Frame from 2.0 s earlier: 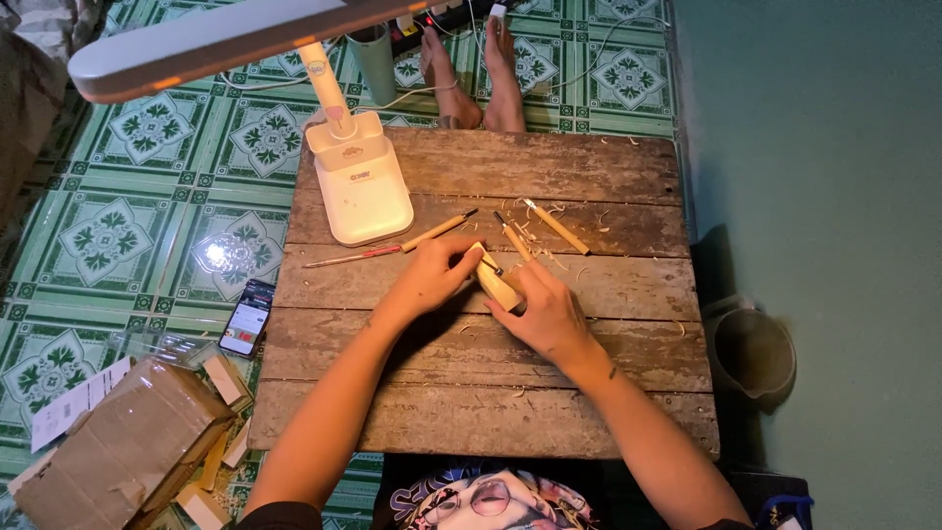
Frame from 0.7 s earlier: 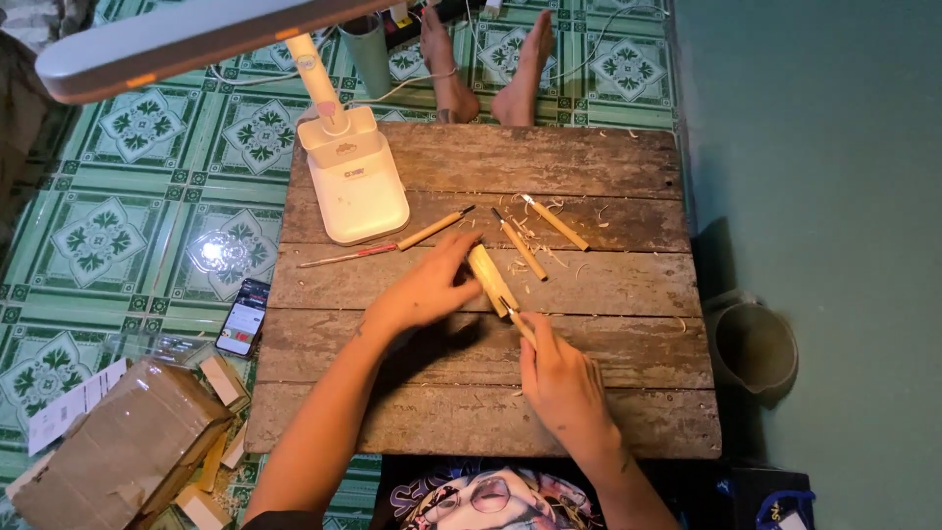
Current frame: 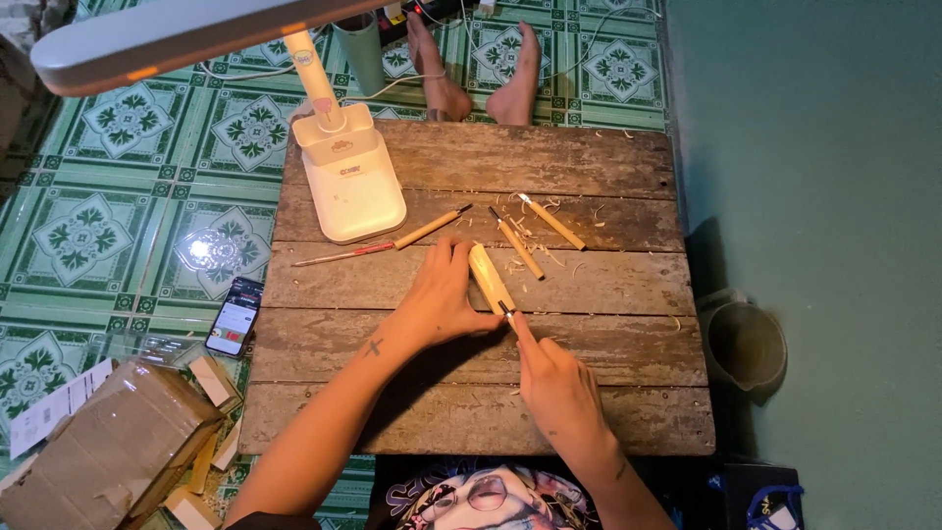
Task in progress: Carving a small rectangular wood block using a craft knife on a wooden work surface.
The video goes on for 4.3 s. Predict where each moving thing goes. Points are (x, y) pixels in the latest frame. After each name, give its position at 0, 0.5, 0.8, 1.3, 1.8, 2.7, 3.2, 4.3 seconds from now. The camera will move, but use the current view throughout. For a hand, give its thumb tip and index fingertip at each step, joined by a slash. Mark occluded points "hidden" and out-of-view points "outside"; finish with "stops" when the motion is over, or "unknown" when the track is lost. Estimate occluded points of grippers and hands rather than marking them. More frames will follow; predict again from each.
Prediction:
wooden-handled carving knife: (521, 331) (516, 329) (512, 324) (509, 321) (514, 321) (509, 281) (515, 281) (546, 263)
right hand: (523, 352)/(518, 312) (522, 357)/(518, 312) (517, 353)/(515, 308) (514, 345)/(511, 302) (512, 334)/(504, 301) (502, 294)/(501, 282) (500, 295)/(500, 286) (535, 266)/(536, 240)

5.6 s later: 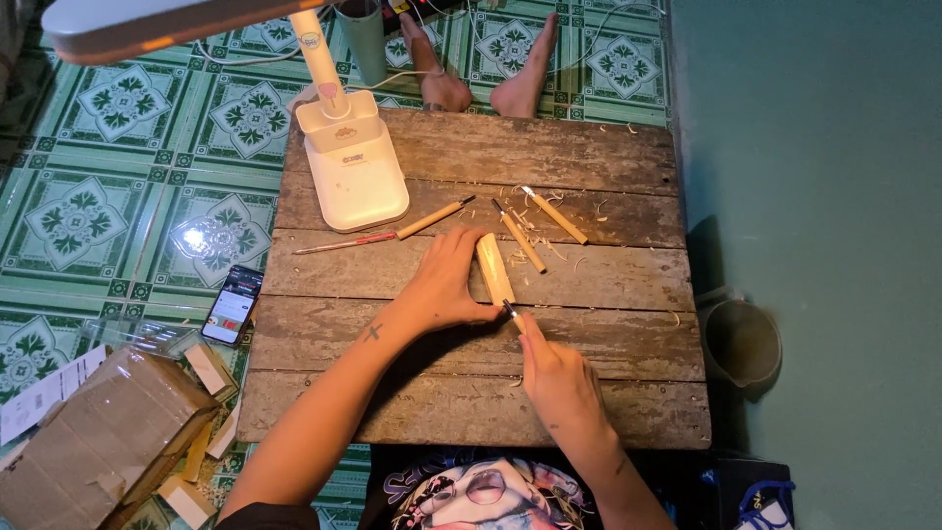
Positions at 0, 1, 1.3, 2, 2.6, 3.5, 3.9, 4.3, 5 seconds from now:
wooden-handled carving knife: (523, 328) (509, 306) (520, 324) (513, 316) (511, 311) (517, 314) (509, 298) (522, 326) (513, 311)
right hand: (524, 344)/(526, 313) (504, 313)/(506, 287) (523, 339)/(525, 309) (512, 324)/(516, 297) (510, 321)/(513, 293) (521, 322)/(518, 296) (508, 309)/(510, 281) (527, 339)/(526, 310) (515, 324)/(519, 294)

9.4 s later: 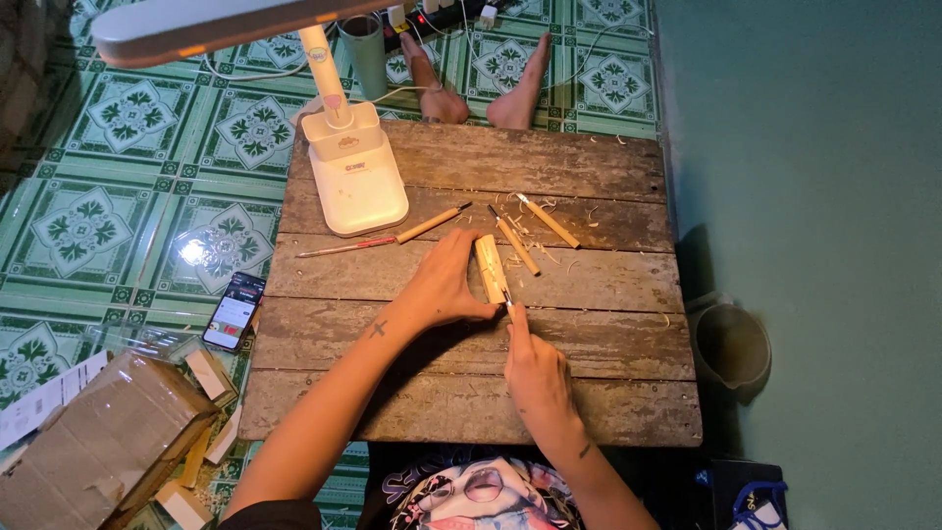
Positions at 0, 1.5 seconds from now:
small rectangular light wood block: (490, 269) (556, 250)
wooden-handled carving knife: (514, 318) (602, 209)
left hand: (495, 312)/(481, 234) (462, 284)/(484, 260)
right hand: (511, 327)/(518, 304) (550, 229)/(586, 229)

